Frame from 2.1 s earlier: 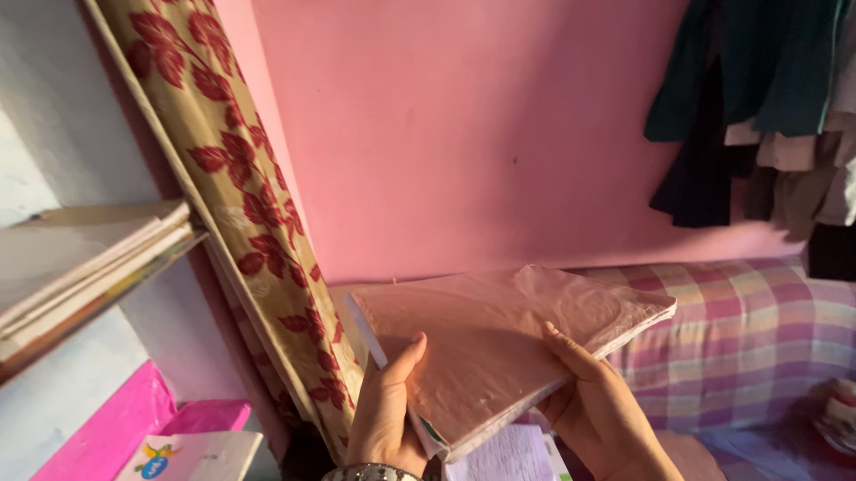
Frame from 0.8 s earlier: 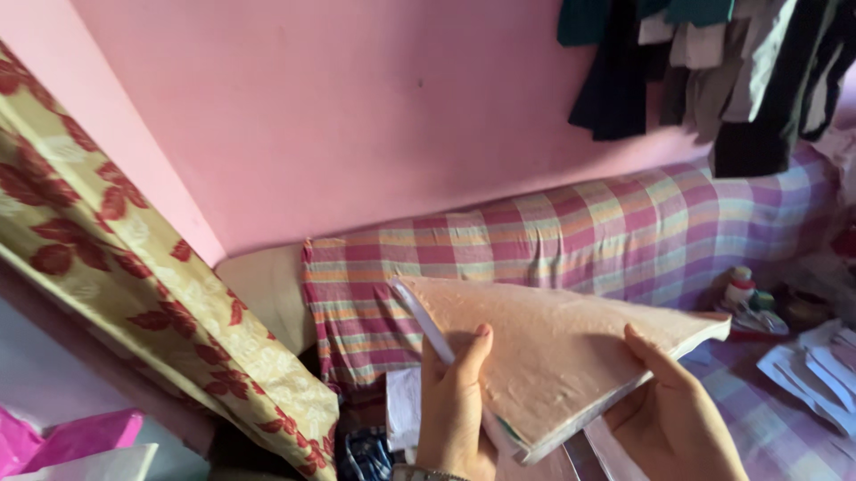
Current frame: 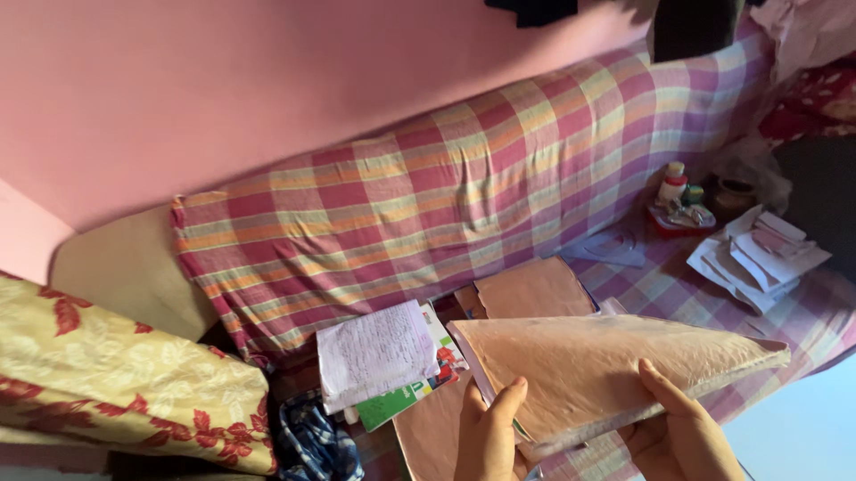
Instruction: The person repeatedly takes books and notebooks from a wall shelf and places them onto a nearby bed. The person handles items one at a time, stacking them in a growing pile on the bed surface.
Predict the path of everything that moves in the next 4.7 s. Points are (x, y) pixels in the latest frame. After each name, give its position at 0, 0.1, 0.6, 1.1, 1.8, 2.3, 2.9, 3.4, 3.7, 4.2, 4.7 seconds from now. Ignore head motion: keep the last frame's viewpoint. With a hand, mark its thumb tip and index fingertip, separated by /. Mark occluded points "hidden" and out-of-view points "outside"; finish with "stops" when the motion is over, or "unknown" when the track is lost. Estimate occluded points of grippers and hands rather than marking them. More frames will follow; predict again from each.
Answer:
notebook with glossy pinkish-brown cover: (595, 367) (600, 375) (614, 387) (622, 364) (625, 384) (616, 368) (604, 359) (604, 359) (604, 359) (604, 359) hidden
left hand: (518, 379)/(505, 352) (519, 390)/(508, 361) (554, 411)/(549, 421) (578, 414)/(546, 395) (557, 399)/(536, 356) (557, 401)/(546, 361) (545, 372)/(533, 319) (510, 328)/(506, 265) (477, 304)/(478, 230) (417, 246)/(426, 143) (318, 213)/(306, 105)
right hand: (651, 363)/(638, 352) (650, 377)/(639, 366) (674, 412)/(666, 410) (657, 385)/(652, 387) (644, 403)/(643, 408) (637, 392)/(634, 401) (582, 351)/(611, 319) (546, 313)/(582, 268) (523, 285)/(563, 231) (490, 223)/(533, 147) (433, 213)/(454, 87)

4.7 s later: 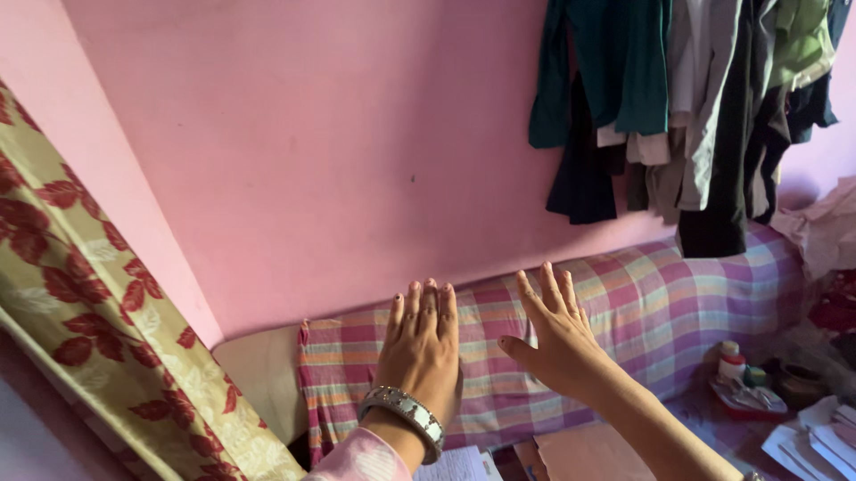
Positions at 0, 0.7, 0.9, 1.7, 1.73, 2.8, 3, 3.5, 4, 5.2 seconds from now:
notebook with glossy pinkish-brown cover: hidden hidden hidden hidden hidden hidden hidden hidden outside (495, 332)
left hand: (438, 335)/(444, 279) (241, 387)/(213, 274) (121, 430)/(78, 302) outside outside outside outside outside (206, 472)/(223, 424) (428, 427)/(372, 355)
right hand: (502, 345)/(519, 272) (411, 344)/(390, 249) (355, 355)/(336, 251) (85, 441)/(92, 306) (80, 443)/(90, 308) outside/(95, 427) outside/(131, 433) outside (263, 378)/(238, 427) (502, 350)/(496, 328)

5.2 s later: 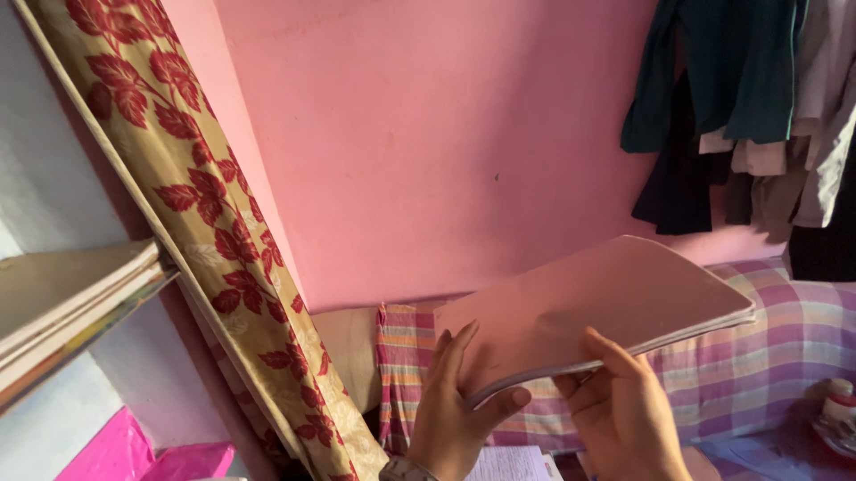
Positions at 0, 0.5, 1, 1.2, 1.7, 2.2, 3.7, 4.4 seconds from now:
notebook with glossy pinkish-brown cover: (595, 310) (621, 345) (663, 376) (678, 388) (704, 421) (720, 454) outside outside
left hand: (521, 388)/(469, 322) (503, 339)/(526, 350) (575, 380)/(565, 367) (593, 402)/(580, 377) (634, 416)/(616, 390) (653, 442)/(626, 414) outside outside
right hand: (597, 330)/(591, 312) (661, 362)/(645, 362) (709, 389)/(700, 392) (727, 404)/(716, 403) (772, 442)/(756, 439) (793, 476)/(780, 474) outside outside

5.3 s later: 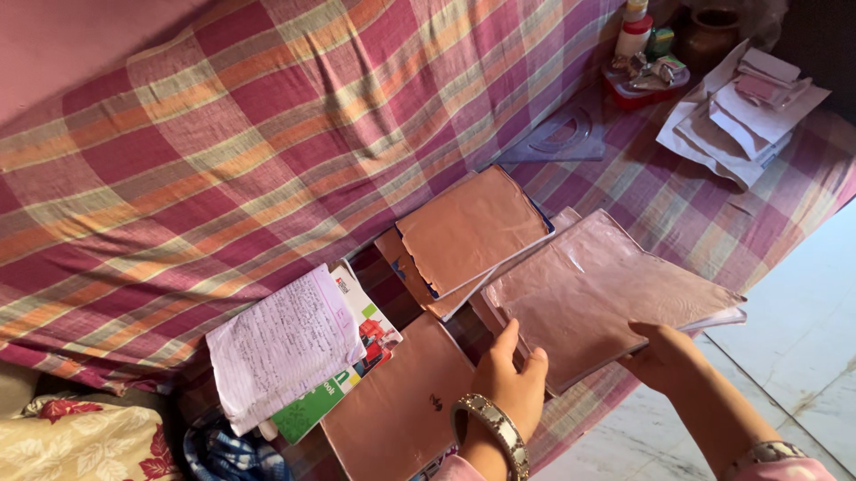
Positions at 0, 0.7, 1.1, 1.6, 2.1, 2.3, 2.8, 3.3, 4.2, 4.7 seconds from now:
notebook with glossy pinkish-brown cover: (609, 305) (569, 297) (569, 297) (569, 297) (569, 297) (569, 297) (569, 297) (569, 297) hidden hidden
left hand: (542, 349)/(512, 322) (540, 353)/(507, 306) (536, 360)/(497, 299) (504, 362)/(454, 295) (422, 374)/(368, 286) (382, 369)/(313, 279) (247, 377)/(167, 215) outside unknown
right hand: (632, 319)/(625, 321) (621, 284)/(616, 280) (617, 265)/(641, 244) (576, 290)/(631, 235) (526, 274)/(575, 203) (493, 264)/(543, 180) (411, 238)/(454, 102) (319, 184)/outside unknown

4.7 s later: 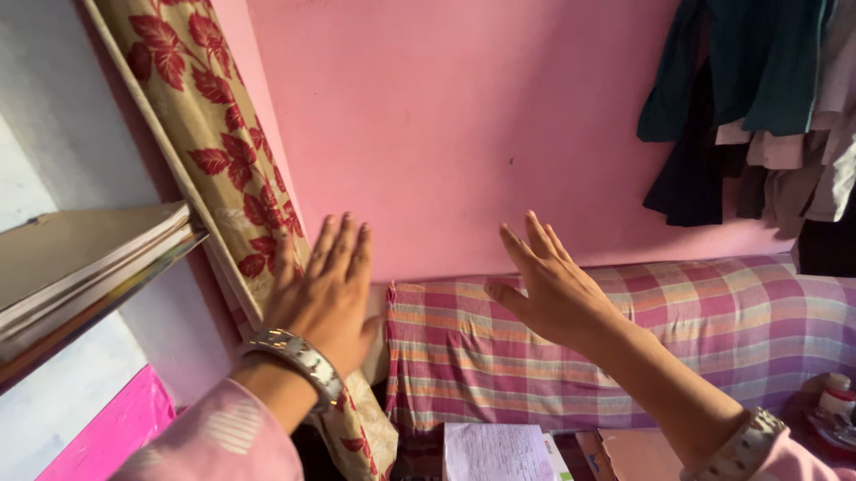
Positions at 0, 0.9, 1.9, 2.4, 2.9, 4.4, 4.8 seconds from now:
worn notebook with matte brown paper cover: (70, 249) (70, 249) (70, 249) (70, 249) (70, 249) (35, 266) (32, 260)
left hand: (375, 314)/(368, 219) (68, 332)/(16, 268) (65, 305)/outside (49, 306)/outside (37, 305)/outside outside (12, 299)/outside
right hand: (489, 287)/(506, 224) (364, 302)/(377, 239) (266, 339)/(266, 278) (218, 341)/(213, 284) (110, 307)/(49, 263) outside/(34, 308) outside/(62, 293)

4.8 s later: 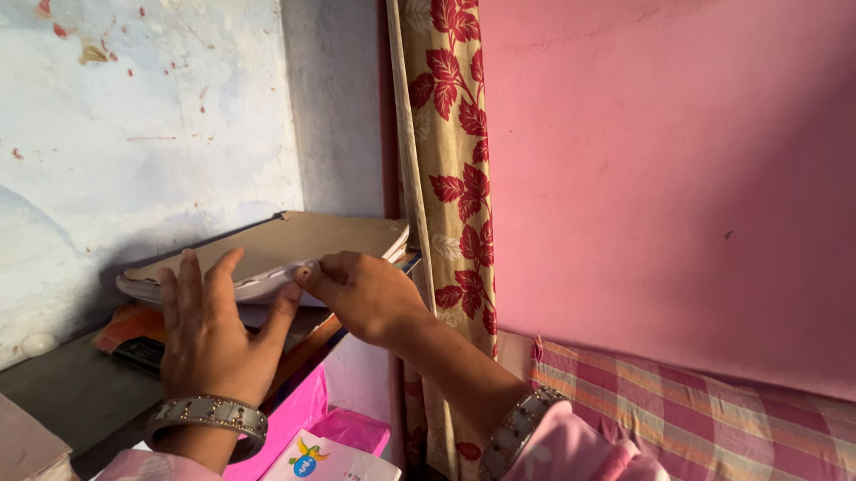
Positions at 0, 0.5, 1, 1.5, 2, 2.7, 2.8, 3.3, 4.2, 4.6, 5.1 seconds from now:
worn notebook with matte brown paper cover: (274, 247) (285, 254) (311, 253) (296, 280) (331, 279) (341, 272) (343, 271) (394, 306) (575, 315) (646, 349) (747, 374)
left hand: (298, 288)/(233, 249) (302, 304)/(231, 273) (252, 286)/(235, 313) (226, 278)/(250, 313) (252, 290)/(236, 287) (212, 282)/(203, 288) (198, 285)/(219, 306) (216, 266)/(251, 292) (518, 326)/(458, 280) (582, 345)/(551, 330) (657, 367)/(628, 355)
right hand: (299, 273)/(324, 289) (322, 250)/(332, 269) (381, 276)/(397, 272) (344, 288)/(333, 298) (396, 280)/(377, 293) (411, 286)/(390, 302) (417, 288)/(394, 307) (486, 311)/(466, 330) (696, 318)/(664, 294) (766, 350)/(731, 326) outside/(841, 377)

